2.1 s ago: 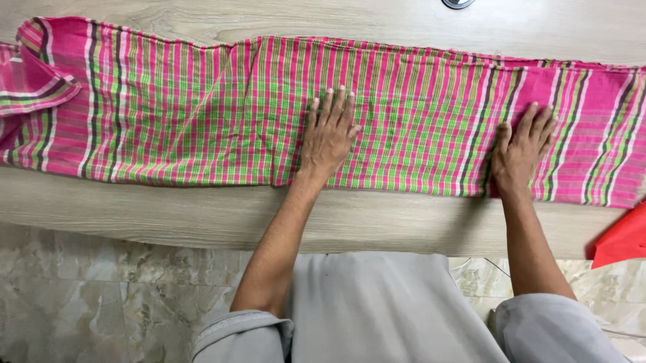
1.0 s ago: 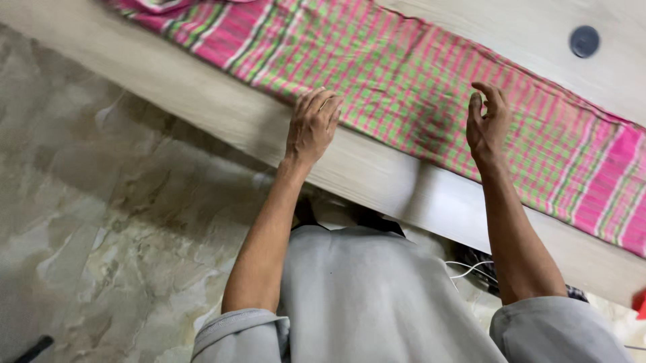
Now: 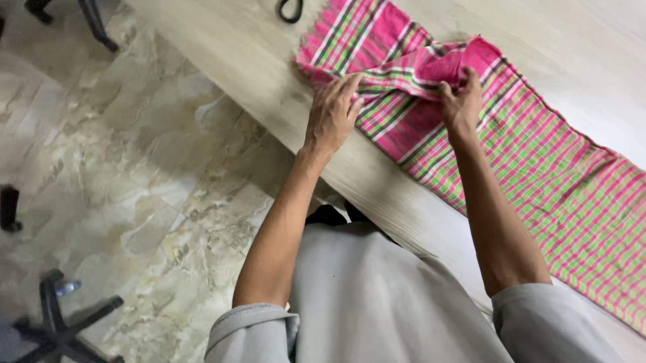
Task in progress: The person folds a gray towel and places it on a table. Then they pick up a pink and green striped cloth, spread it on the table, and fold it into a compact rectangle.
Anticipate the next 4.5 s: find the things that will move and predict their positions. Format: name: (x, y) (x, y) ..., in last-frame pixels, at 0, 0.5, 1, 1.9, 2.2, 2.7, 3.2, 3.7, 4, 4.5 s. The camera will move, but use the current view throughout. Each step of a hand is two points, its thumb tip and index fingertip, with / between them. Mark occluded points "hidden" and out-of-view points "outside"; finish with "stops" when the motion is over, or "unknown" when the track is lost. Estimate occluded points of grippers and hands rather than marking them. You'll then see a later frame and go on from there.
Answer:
pink and green striped cloth: (525, 166) (517, 177) (502, 176) (495, 184) (497, 186) (491, 170) (487, 166) (486, 171) (490, 172) (492, 169)
left hand: (362, 103)/(358, 71) (394, 89)/(406, 66) (369, 44)/(376, 42) (405, 66)/(407, 35) (407, 43)/(402, 38) (366, 29)/(374, 16) (343, 31)/(352, 19) (371, 19)/(373, 3) (358, 32)/(369, 12) (342, 20)/(362, 0)
right hand: (444, 82)/(463, 66) (471, 56)/(460, 61) (444, 50)/(438, 43) (407, 86)/(439, 67) (408, 88)/(439, 72) (409, 69)/(424, 53) (431, 25)/(436, 24) outside (404, 16)/(411, 13) (354, 22)/(358, 26)

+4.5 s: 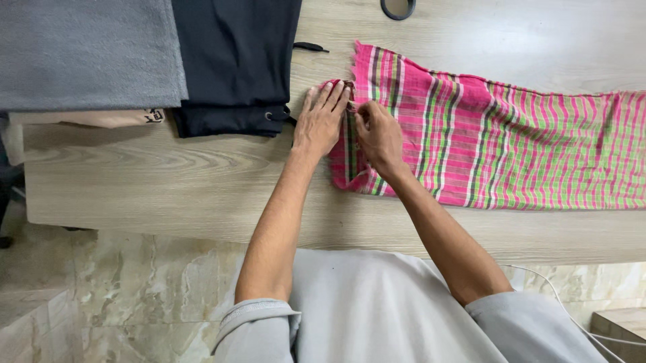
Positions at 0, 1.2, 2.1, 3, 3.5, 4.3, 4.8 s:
pink and green striped cloth: (520, 146) (507, 147) (528, 154) (544, 159) (560, 159) (528, 149) (549, 151)
left hand: (338, 114)/(345, 89) (340, 134)/(338, 135) (393, 170)/(394, 143) (355, 180)/(343, 154) (368, 162)/(350, 152) (362, 109)/(354, 79) (393, 106)/(394, 77)
right hand: (357, 116)/(360, 115) (393, 169)/(416, 143) (393, 202)/(420, 174) (429, 206)/(454, 176) (444, 209)/(462, 183) (453, 150)/(474, 123) (480, 147)/(496, 122)

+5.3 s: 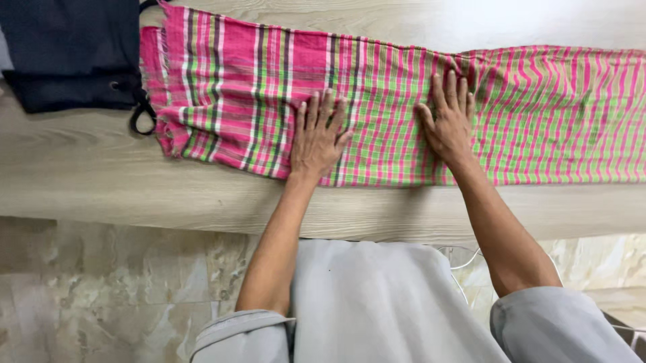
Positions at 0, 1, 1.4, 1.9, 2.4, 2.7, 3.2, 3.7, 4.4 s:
pink and green striped cloth: (409, 116) (421, 113) (414, 112) (484, 119) (482, 116) (467, 116) (462, 119) (500, 118) (506, 121)
left hand: (352, 135)/(340, 99) (366, 126)/(352, 100) (464, 121)/(466, 95) (472, 120)/(463, 94) (500, 116)/(493, 88) (524, 112)/(520, 82) (529, 105)/(514, 74) (559, 95)/(553, 68) (580, 102)/(576, 73)
right hand: (420, 105)/(439, 76) (545, 115)/(568, 102) (608, 88)/(628, 70) outside outside outside outside outside outside

